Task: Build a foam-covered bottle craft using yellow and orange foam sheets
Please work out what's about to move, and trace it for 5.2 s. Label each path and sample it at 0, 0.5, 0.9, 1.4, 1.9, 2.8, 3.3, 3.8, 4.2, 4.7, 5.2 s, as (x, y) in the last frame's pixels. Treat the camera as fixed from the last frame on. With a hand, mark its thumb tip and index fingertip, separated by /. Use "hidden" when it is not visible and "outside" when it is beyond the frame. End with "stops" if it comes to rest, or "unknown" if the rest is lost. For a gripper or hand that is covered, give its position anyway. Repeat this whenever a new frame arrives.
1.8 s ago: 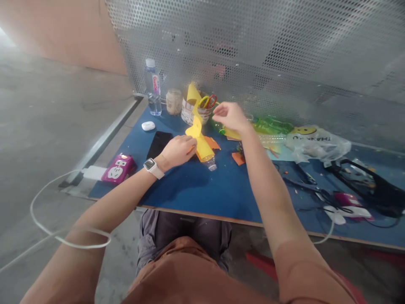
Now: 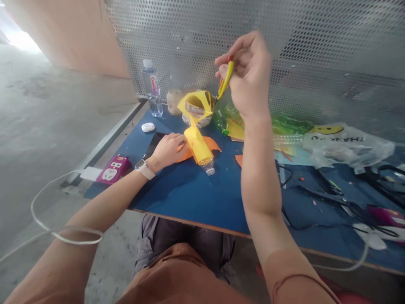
red and yellow handled scissors: (223, 86) (246, 82) (221, 90) (258, 52) (217, 99) (237, 127) (237, 140) (233, 140) (243, 136) (258, 151) (266, 139)
yellow foam sheet with cutouts: (197, 103) (197, 103) (197, 103) (197, 103) (197, 103) (197, 103) (204, 109) (207, 106) (224, 75) (231, 140) (225, 152)
left hand: (185, 145)/(185, 148) (186, 145)/(186, 146) (185, 145)/(185, 147) (184, 145)/(185, 148) (186, 145)/(186, 148) (185, 144)/(186, 146) (177, 120)/(185, 120) (191, 104)/(195, 101) (209, 93)/(216, 74) (201, 122)/(197, 128) (206, 144)/(194, 155)
right hand: (221, 66)/(217, 46) (232, 48)/(245, 26) (219, 81)/(245, 68) (236, 68)/(271, 52) (210, 99)/(221, 98) (232, 125)/(233, 142) (244, 127)/(237, 143) (233, 135)/(232, 142) (231, 137)/(244, 137) (256, 130)/(244, 130) (245, 142)/(249, 123)

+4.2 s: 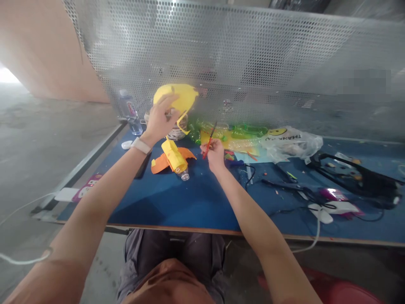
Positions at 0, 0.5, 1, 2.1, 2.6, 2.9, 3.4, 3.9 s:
red and yellow handled scissors: (209, 144) (219, 153) (222, 143) (214, 147) (212, 148) (217, 146) (194, 157) (188, 168)
yellow foam sheet with cutouts: (178, 100) (189, 145) (190, 156) (183, 168) (180, 155) (183, 150) (180, 149) (181, 141)
left hand: (175, 112)/(178, 98) (165, 134)/(166, 139) (174, 152)/(167, 163) (171, 149)/(166, 155) (164, 144)/(160, 150) (169, 148)/(167, 151) (169, 151)/(166, 156) (167, 147)/(164, 156)
right hand: (200, 145)/(211, 144) (213, 137)/(208, 138) (207, 147)/(210, 132) (198, 154)/(205, 144) (196, 153)/(202, 147) (200, 148)/(209, 141) (185, 165)/(195, 156) (174, 170)/(186, 162)

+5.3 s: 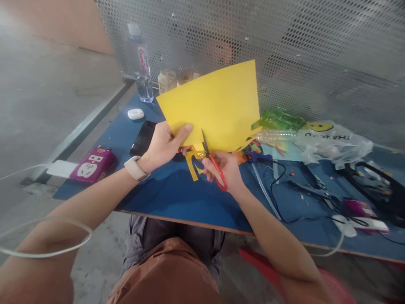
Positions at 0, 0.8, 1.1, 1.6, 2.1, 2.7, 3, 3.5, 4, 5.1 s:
red and yellow handled scissors: (211, 160) (210, 158) (211, 158) (211, 158) (210, 157) (209, 156) (210, 157) (211, 155) (212, 156) (240, 138)
yellow foam sheet with cutouts: (214, 108) (215, 108) (218, 115) (217, 116) (222, 119) (218, 119) (217, 122) (218, 125) (218, 122) (219, 109)
left hand: (196, 123)/(186, 144) (196, 125)/(186, 144) (200, 130)/(190, 147) (200, 130)/(191, 147) (203, 134)/(193, 149) (203, 134)/(194, 148) (204, 136)/(194, 151) (204, 138)/(193, 153) (197, 131)/(191, 139) (193, 122)/(183, 136)
right hand: (195, 162)/(207, 168) (195, 158)/(209, 168) (196, 158)/(209, 167) (197, 157)/(211, 168) (197, 157)/(210, 166) (195, 157)/(208, 167) (199, 155)/(208, 167) (198, 156)/(209, 166) (198, 159)/(211, 166) (221, 148)/(242, 151)

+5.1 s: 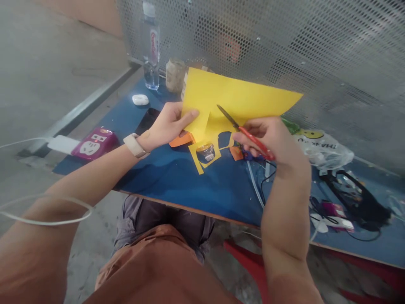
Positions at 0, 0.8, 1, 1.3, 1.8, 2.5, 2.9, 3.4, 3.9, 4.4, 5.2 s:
red and yellow handled scissors: (244, 132) (233, 123) (232, 124) (230, 126) (231, 125) (230, 125) (229, 125) (227, 127) (228, 128) (226, 130) (224, 133)
yellow foam sheet with cutouts: (228, 101) (217, 103) (217, 104) (215, 103) (204, 101) (203, 99) (202, 102) (203, 105) (204, 105) (204, 106) (206, 109)
left hand: (202, 111)/(189, 125) (202, 116)/(188, 128) (203, 116)/(189, 128) (202, 111)/(188, 131) (202, 111)/(187, 132) (203, 113)/(185, 130) (203, 117)/(186, 133) (205, 119)/(187, 136) (206, 123)/(189, 140) (208, 124)/(190, 141) (212, 133)/(192, 146)
right hand: (226, 138)/(243, 144) (222, 131)/(237, 135) (222, 133)/(236, 136) (221, 139)/(231, 131) (221, 135)/(233, 135) (219, 137)/(237, 134) (218, 134)/(234, 134) (216, 139)/(231, 136) (217, 141)/(231, 135) (217, 142)/(228, 137) (216, 147)/(227, 137)

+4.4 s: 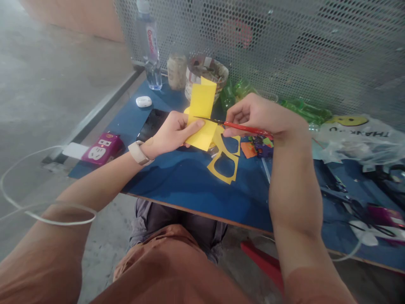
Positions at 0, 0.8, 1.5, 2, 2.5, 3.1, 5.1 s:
red and yellow handled scissors: (230, 125) (228, 129) (226, 128) (227, 128) (225, 129) (222, 129) outside
yellow foam sheet with cutouts: (202, 101) (205, 105) (205, 104) (204, 104) (204, 104) (202, 105) outside
left hand: (207, 121)/(192, 141) (212, 130)/(194, 146) (211, 129)/(192, 145) (212, 128)/(193, 146) (212, 128)/(194, 145) (211, 129)/(199, 143) (210, 135)/(206, 149)
right hand: (219, 140)/(234, 134) (218, 146)/(232, 133) (214, 142)/(230, 135) (215, 145)/(230, 136) (214, 146)/(229, 135) (209, 145)/(226, 134) (195, 51)/(207, 46)

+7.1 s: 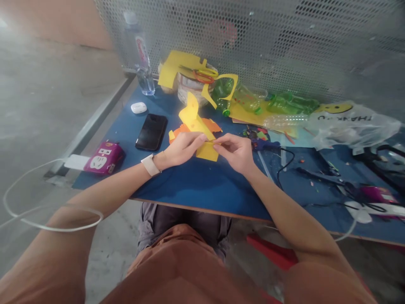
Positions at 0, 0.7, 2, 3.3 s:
left hand: (207, 135)/(199, 150) (210, 145)/(206, 150) (212, 147)/(208, 152) (213, 148)/(206, 152)

